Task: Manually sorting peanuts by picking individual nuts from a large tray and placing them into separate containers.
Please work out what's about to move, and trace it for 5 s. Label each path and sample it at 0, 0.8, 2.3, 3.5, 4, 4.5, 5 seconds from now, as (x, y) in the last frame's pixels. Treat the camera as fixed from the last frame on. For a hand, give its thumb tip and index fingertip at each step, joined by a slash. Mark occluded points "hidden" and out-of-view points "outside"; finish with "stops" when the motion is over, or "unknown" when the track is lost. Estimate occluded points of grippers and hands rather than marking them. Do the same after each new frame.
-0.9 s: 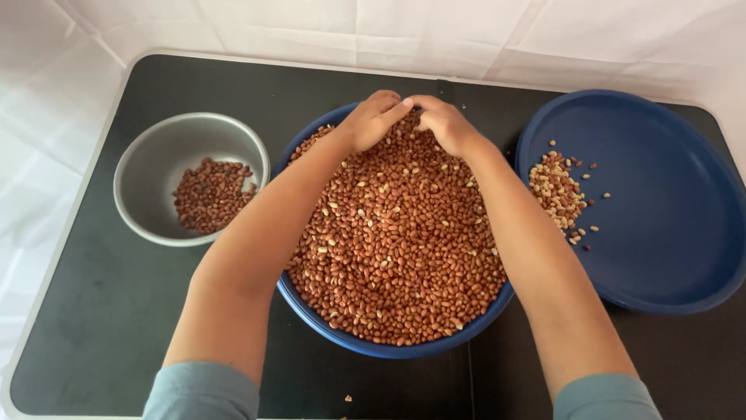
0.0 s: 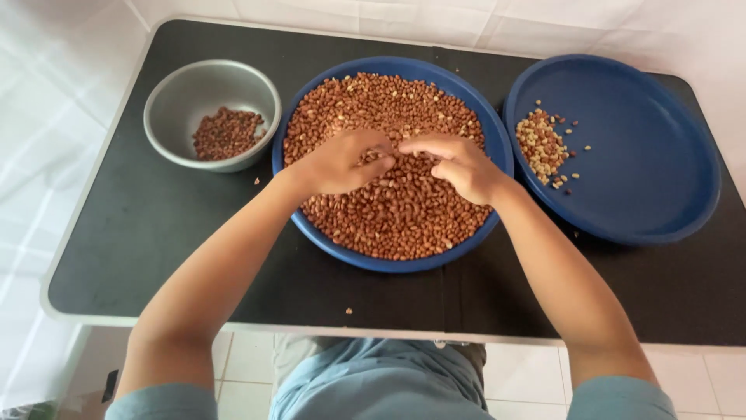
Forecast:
left hand: (394, 156)/(395, 157) (341, 175)/(357, 144) (363, 178)/(359, 173) (355, 172)/(353, 173) stops
right hand: (438, 170)/(396, 142) (446, 177)/(445, 155) (419, 183)/(420, 177) (444, 173)/(446, 171) (460, 170)/(453, 167) (408, 238)/(398, 230) (470, 163)/(462, 167)

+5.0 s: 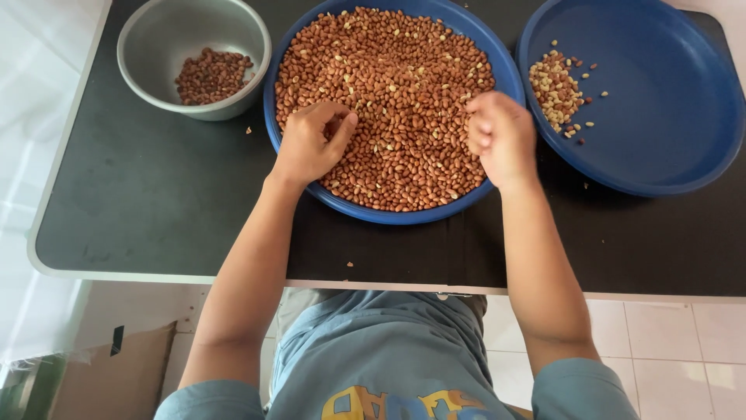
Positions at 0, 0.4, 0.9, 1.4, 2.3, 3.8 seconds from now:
right hand: (480, 101)/(471, 106) (499, 90)/(479, 89) (535, 86)/(498, 79) (489, 111)/(493, 101) (535, 92)/(519, 93) (465, 93)/(451, 109)

